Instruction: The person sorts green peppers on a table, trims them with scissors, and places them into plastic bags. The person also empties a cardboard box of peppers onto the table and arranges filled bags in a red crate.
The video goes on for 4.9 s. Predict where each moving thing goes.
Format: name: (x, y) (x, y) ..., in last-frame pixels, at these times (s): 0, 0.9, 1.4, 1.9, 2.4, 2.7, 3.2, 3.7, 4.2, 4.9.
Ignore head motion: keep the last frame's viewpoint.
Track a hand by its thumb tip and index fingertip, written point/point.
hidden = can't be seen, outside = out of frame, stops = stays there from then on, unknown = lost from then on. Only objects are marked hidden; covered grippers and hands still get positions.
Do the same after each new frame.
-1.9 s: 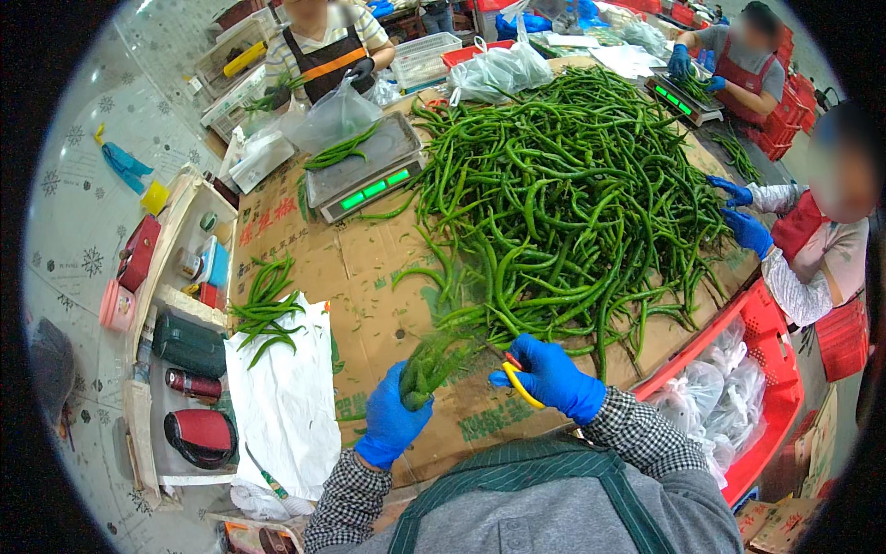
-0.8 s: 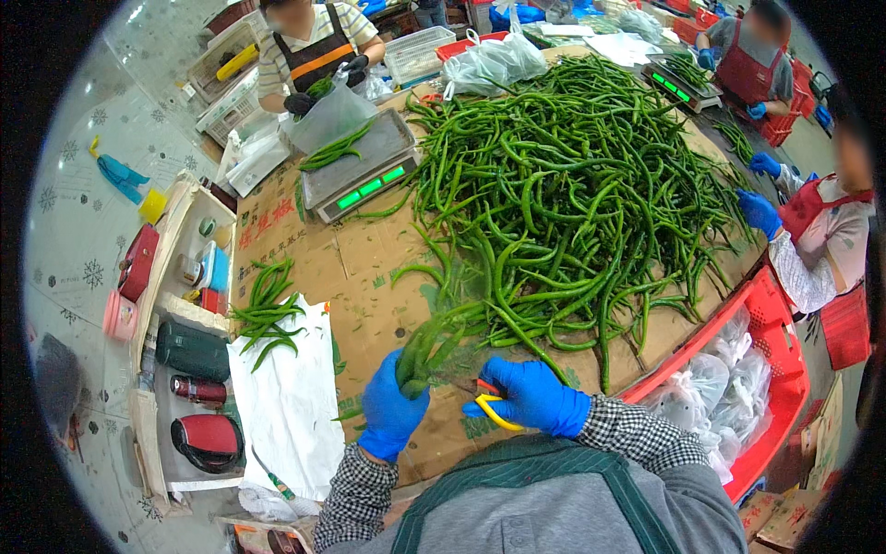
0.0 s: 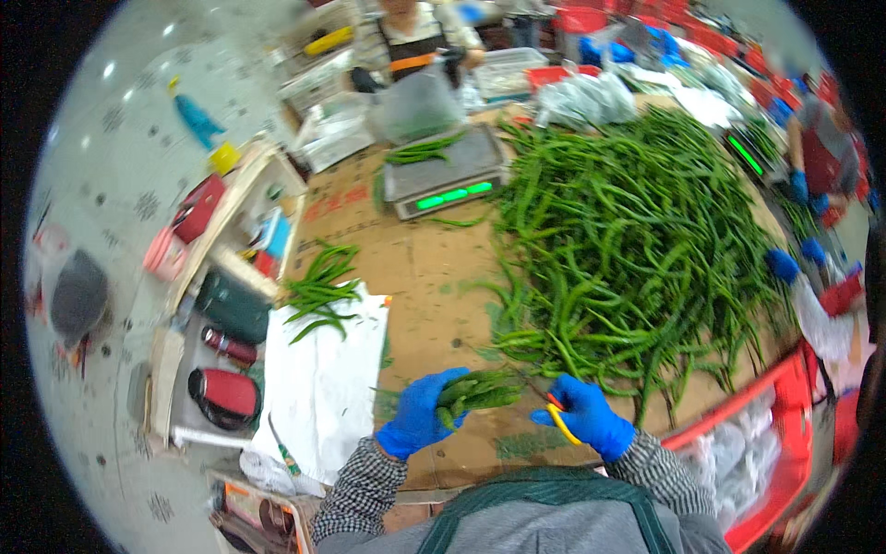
bunch of green peppers: (475, 392) (317, 281) hidden hidden hidden hidden hidden hidden hidden hidden
scissors with red and yellow handles: (552, 409) (478, 412) (490, 408) stops
tied plastic bag of peppers: hidden hidden (701, 469) (714, 469) (720, 472) (781, 340) (609, 158) (626, 154) (648, 156) (624, 152)
tied plastic bag of peppers: hidden hidden (705, 531) (700, 523) (727, 528) (816, 374) (638, 150) (718, 266) stops
tied plastic bag of peppers: hidden hidden hidden hidden hidden (790, 424) (790, 424) (790, 424) (685, 478) (752, 441)
left hand: (465, 408)/(465, 374) (298, 291)/(306, 284) (406, 306)/(402, 290) (683, 475)/(702, 436) (726, 469)/(732, 453) (761, 303)/(759, 286) (627, 180)/(614, 145) (619, 173)/(607, 149) (643, 183)/(645, 147) (541, 293)/(535, 263)
right hand: (533, 419)/(557, 403) (487, 425)/(480, 408) (533, 434)/(544, 409) (676, 520)/(713, 515) (749, 541)/(752, 543) (852, 359)/(855, 346) (638, 185)/(647, 162) (806, 384)/(824, 373) (664, 475)/(696, 481) (766, 472)/(785, 455)

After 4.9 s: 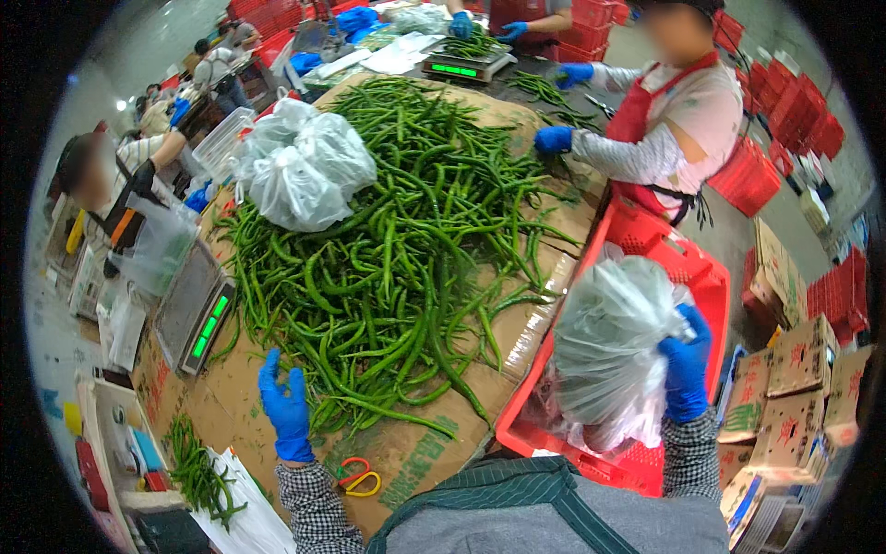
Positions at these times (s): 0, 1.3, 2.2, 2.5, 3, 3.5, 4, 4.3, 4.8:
tied plastic bag of peppers: (613, 339) (420, 263) stops
bunch of tied plastic pepper bags: hidden (654, 328) (614, 309) (658, 313) (642, 339) (684, 268) (358, 127) (344, 179) (350, 160)
left hand: (298, 374)/(277, 353) (344, 379)/(322, 355) (434, 353)/(429, 314) (407, 355)/(396, 320) (382, 366)/(371, 334) (376, 351)/(364, 316) (388, 302)/(379, 264) (385, 302)/(369, 266) (353, 223)/(344, 186)
right hand: (663, 343)/(675, 309) (644, 330)/(665, 311) (625, 304)/(631, 296) (687, 325)/(687, 316) (688, 321)/(685, 315) (773, 177)/(743, 168) (328, 119)/(318, 98) (353, 176)/(338, 155) (560, 143)/(556, 100)

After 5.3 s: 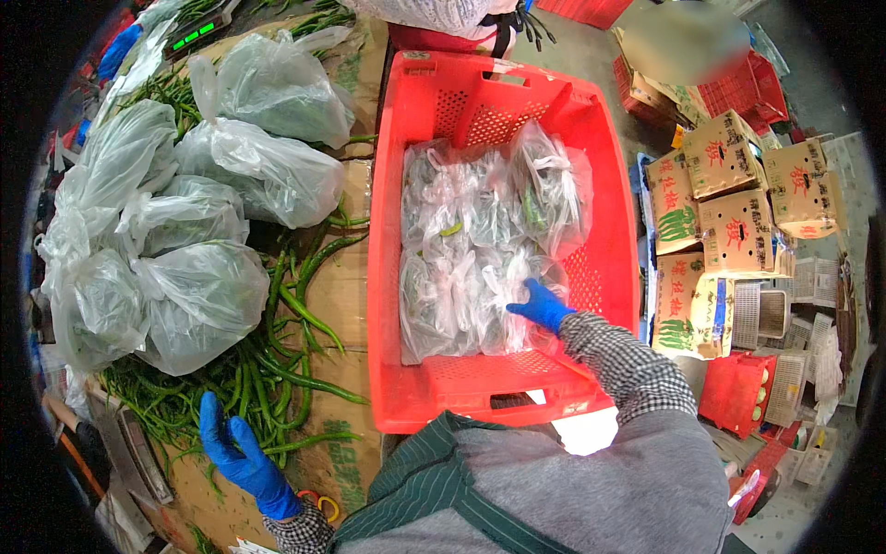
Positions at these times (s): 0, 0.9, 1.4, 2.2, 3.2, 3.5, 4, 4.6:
tied plastic bag of peppers: (438, 305) (438, 303) (452, 299) (450, 300) (452, 298) (447, 298) (443, 279) (446, 302)
tied plastic bag of peppers: (551, 187) (551, 187) (551, 187) (551, 187) (551, 187) (551, 187) (551, 187) (537, 173)
left hand: (233, 421)/(207, 399) (266, 424)/(241, 402) (264, 427)/(242, 406) (261, 437)/(239, 418) (261, 437)/(240, 417) (269, 437)/(248, 419) (293, 426)/(273, 403) (426, 421)/(429, 415)
right hand: (509, 306)/(524, 283) (435, 306)/(446, 286) (490, 274)/(490, 268) (484, 298)/(496, 285) (492, 291)/(498, 265) (476, 290)/(482, 268) (494, 266)/(489, 255) (530, 160)/(555, 145)

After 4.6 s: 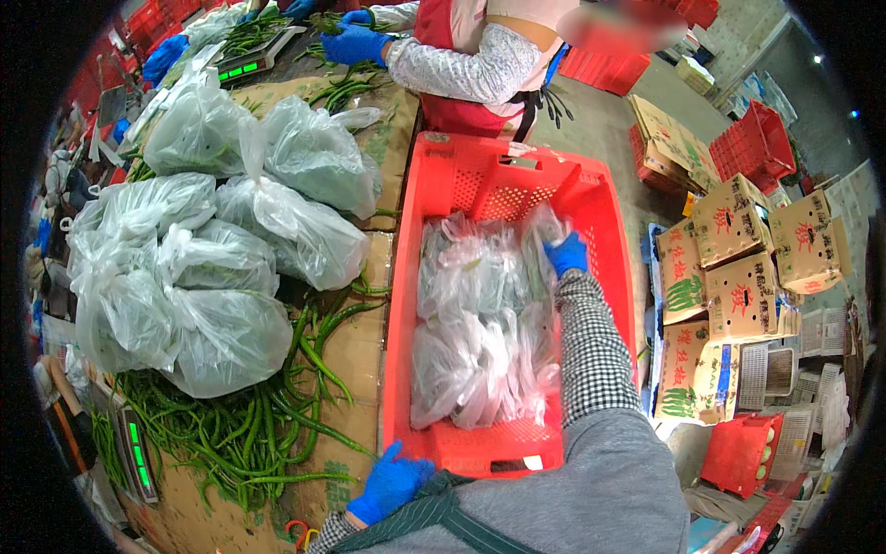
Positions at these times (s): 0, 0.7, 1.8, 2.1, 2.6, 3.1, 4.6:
tied plastic bag of peppers: (545, 252) (453, 258) (206, 207) stops
tied plastic bag of peppers: hidden hidden (534, 266) (553, 271) (480, 241) (443, 268) (441, 272)
left hand: (422, 474)/(426, 469) (446, 470)/(436, 467) (394, 465)/(416, 456) (407, 479)/(423, 464) (404, 469)/(419, 456) (399, 469)/(411, 467) (397, 435)/(416, 437)
right hand: (540, 239)/(564, 224) (505, 179)/(500, 158) (526, 263)/(548, 257) (550, 244)/(553, 249) (508, 206)/(498, 204) (409, 282)/(411, 272) (432, 276)/(422, 270)

